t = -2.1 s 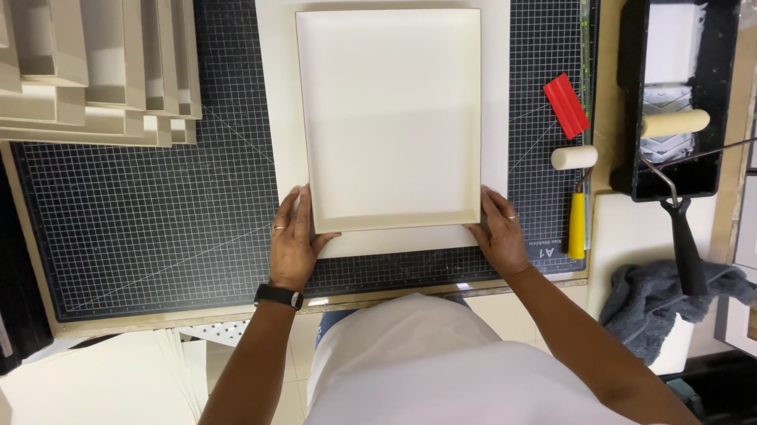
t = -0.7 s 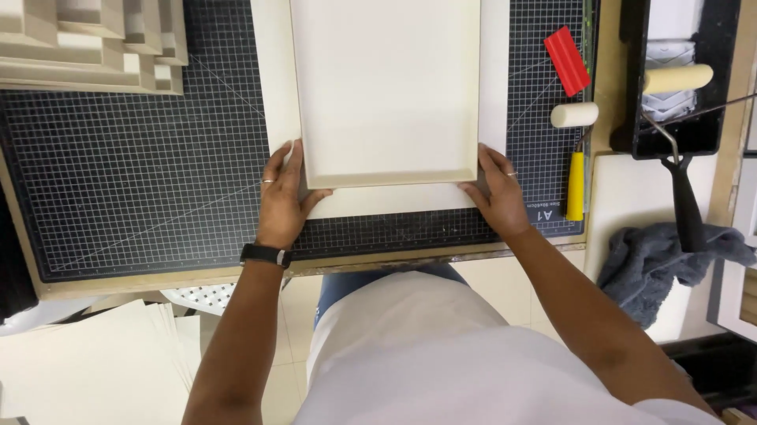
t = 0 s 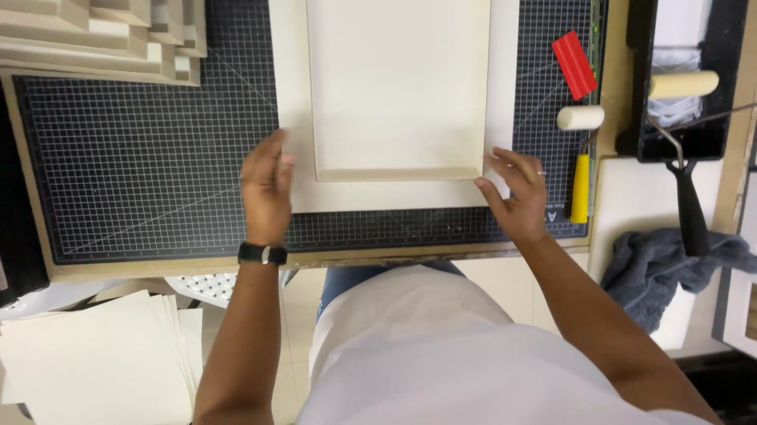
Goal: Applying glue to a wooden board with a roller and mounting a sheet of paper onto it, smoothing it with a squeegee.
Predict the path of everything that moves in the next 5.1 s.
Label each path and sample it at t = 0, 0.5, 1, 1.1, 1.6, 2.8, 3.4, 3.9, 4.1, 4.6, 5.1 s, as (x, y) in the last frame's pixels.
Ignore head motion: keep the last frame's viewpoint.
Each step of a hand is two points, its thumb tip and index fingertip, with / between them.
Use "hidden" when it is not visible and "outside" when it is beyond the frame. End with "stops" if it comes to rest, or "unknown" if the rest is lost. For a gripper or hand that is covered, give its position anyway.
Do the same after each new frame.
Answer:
shallow cream board tray: (400, 73) (399, 74) (367, 132) (356, 146) (349, 163) hidden hidden hidden hidden hidden hidden
large white paper sheet: (396, 76) (396, 76) (371, 128) (359, 143) (356, 153) (425, 127) (418, 83) (410, 71) stops
red plastic squeegee: (574, 65) (574, 65) (574, 65) (574, 65) (574, 65) (574, 65) (574, 65) (564, 57) (571, 55) (458, 116) outside
left hand: (289, 154)/(287, 135) (293, 179)/(268, 162) (326, 268)/(308, 266) (321, 272)/(305, 273) (318, 257)/(302, 251) (397, 224)/(439, 236) (443, 203)/(451, 192) (453, 161)/(451, 109) (420, 77)/(397, 26) (420, 62)/(410, 8) (405, 27)/outside
right hand: (476, 178)/(485, 160) (407, 181)/(403, 176) (351, 244)/(339, 229) (339, 259)/(328, 245) (323, 263)/(320, 255) (544, 109)/(495, 46) (603, 98)/(606, 99) (558, 68)/(577, 46) (566, 72)/(585, 46) (472, 125)/(456, 102) outside

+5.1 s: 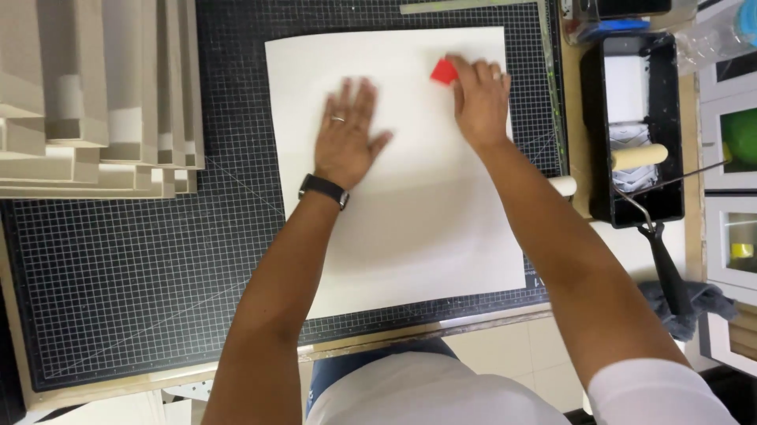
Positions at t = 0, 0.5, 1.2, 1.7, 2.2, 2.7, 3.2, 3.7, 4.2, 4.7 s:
red plastic squeegee: (447, 72) (438, 60) (333, 96) (316, 74) (316, 178) (321, 164) (325, 215) (323, 285) (308, 93) (431, 61)
left hand: (391, 132)/(374, 87) (312, 245)/(284, 213) (323, 200)/(300, 168) (304, 198)/(291, 169) (296, 199)/(284, 169) stops
right hand: (461, 81)/(451, 56) (446, 75)/(452, 38) (357, 106)/(336, 84) (336, 81)/(316, 59) (333, 186)/(321, 175) (338, 175)/(327, 161) (353, 220)/(325, 208) (339, 282)/(319, 276) (338, 97)/(311, 79) (442, 79)/(444, 44)

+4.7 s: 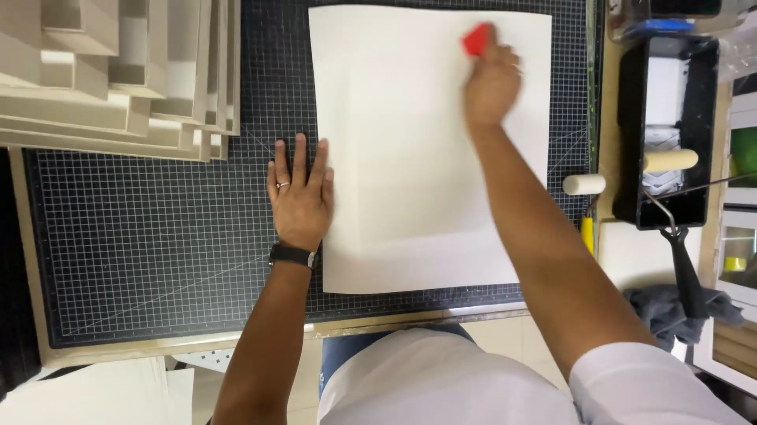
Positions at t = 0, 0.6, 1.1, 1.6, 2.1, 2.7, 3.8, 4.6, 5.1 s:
red plastic squeegee: (477, 41) (540, 47) (512, 62) (518, 125) (516, 46) (501, 47) (442, 42) (454, 35) (401, 36)
left hand: (330, 173)/(324, 142) (330, 172)/(325, 143) (495, 206)/(503, 168) (487, 77)/(508, 56) (486, 57)/(482, 61) (452, 66)/(472, 47) (399, 69)/(384, 32) (371, 139)/(344, 104) (375, 138)/(360, 102)
right hand: (486, 61)/(494, 24) (537, 60)/(559, 31) (521, 74)/(522, 46) (530, 129)/(525, 114) (527, 53)/(521, 37) (514, 52)/(503, 42) (460, 52)/(448, 36) (469, 57)/(468, 26) (416, 61)/(413, 25)

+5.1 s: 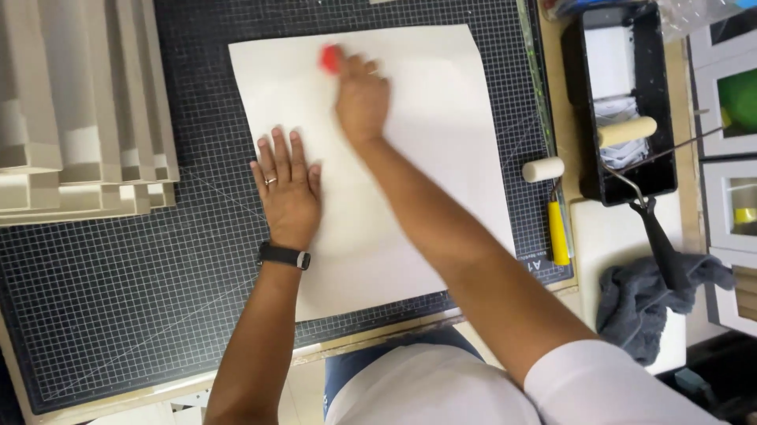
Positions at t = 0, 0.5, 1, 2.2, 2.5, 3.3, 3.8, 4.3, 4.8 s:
red plastic squeegee: (331, 59) (457, 115) (453, 154) (469, 203) (478, 228) (477, 98) (450, 64) (449, 145) (429, 246)
left hand: (317, 165)/(294, 133) (483, 198)/(480, 156) (519, 286)/(516, 242) (470, 303)/(473, 270) (475, 295)/(474, 262) (526, 226)/(509, 185) (520, 256)/(507, 211) (498, 297)/(490, 256) (432, 305)/(416, 270)
right hand: (351, 80)/(340, 47) (464, 125)/(459, 104) (462, 160)/(450, 146) (481, 208)/(470, 196) (489, 233)/(477, 223) (484, 102)/(475, 89) (461, 67)/(454, 55) (467, 146)/(452, 139) (442, 242)/(428, 240)

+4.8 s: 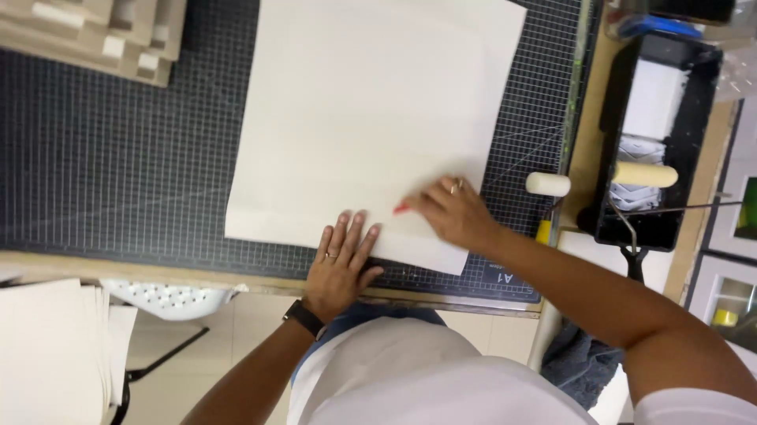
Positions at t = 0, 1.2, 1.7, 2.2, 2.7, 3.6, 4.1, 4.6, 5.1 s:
red plastic squeegee: (402, 208) (342, 237) (377, 246) (377, 242) (418, 256) (326, 247) (353, 219) (272, 170) (253, 147)
left hand: (385, 269)/(380, 228) (371, 285)/(356, 243) (372, 286)/(359, 243) (372, 287)/(359, 246) (372, 286)/(359, 245) (369, 287)/(356, 244) (317, 208)/(288, 169) (285, 229)/(244, 167) (250, 205)/(236, 160)
right hand: (417, 208)/(403, 202) (360, 221)/(358, 224) (389, 237)/(383, 239) (388, 231)/(380, 233) (431, 247)/(420, 247) (333, 241)/(338, 239) (363, 224)/(351, 210) (290, 172)/(273, 162) (272, 151)/(252, 143)

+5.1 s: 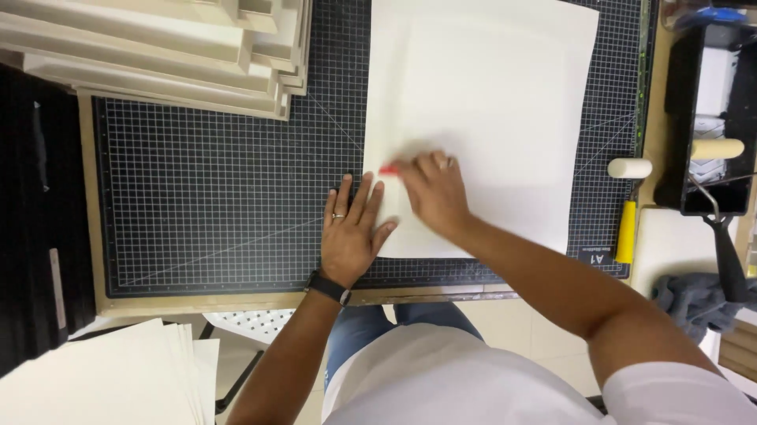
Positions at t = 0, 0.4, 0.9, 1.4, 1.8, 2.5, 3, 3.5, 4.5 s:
red plastic squeegee: (389, 170) (413, 34) (402, 153) (421, 225) (520, 212) (446, 215) (462, 208) (461, 212) (531, 216)
left hand: (395, 224)/(380, 185) (379, 215)/(370, 184) (371, 214)/(371, 186) (372, 217)/(373, 192) (444, 277)/(453, 243) (439, 291)/(445, 250) (439, 291)/(445, 249) (438, 289)/(445, 249) (511, 256)/(520, 215)
right hand: (407, 171)/(388, 166) (430, 46)/(428, 22) (414, 167)/(406, 152) (430, 236)/(426, 223) (520, 226)/(529, 215) (429, 246)/(452, 218) (457, 229)/(467, 207) (460, 227)/(466, 210) (535, 224)/(538, 212)

